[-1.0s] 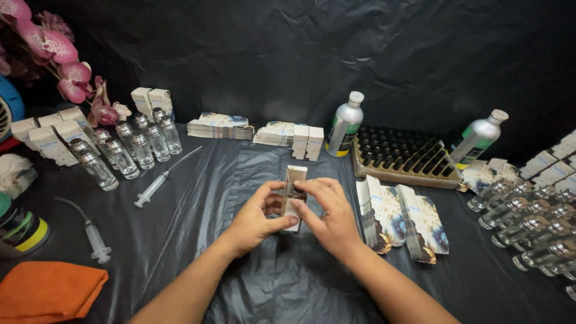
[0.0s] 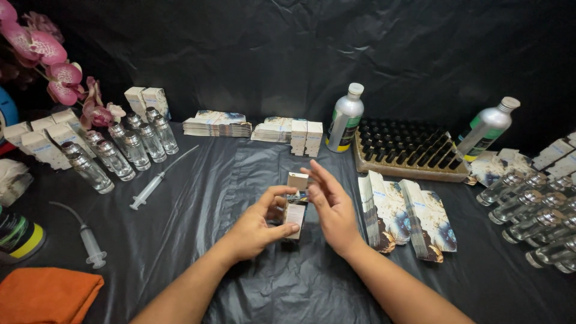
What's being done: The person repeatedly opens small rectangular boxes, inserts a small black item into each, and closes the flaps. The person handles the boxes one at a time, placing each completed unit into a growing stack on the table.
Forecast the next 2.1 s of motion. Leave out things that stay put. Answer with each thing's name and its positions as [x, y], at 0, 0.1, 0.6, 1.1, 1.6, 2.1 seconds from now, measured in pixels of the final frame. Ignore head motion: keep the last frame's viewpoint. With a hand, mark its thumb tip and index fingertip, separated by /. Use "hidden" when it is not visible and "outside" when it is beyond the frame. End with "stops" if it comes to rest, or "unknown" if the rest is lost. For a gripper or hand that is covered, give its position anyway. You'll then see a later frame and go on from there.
small printed cardboard box: [294, 211] [295, 212] [293, 216] [290, 216] [281, 200] [285, 196]
left hand: [296, 228]/[293, 193] [295, 228]/[292, 192] [293, 227]/[281, 191] [292, 225]/[280, 190] [284, 209]/[271, 170] [283, 208]/[274, 176]
right hand: [312, 186]/[312, 161] [314, 185]/[311, 164] [308, 186]/[300, 182] [304, 193]/[297, 192] [277, 224]/[300, 182] [298, 206]/[294, 189]

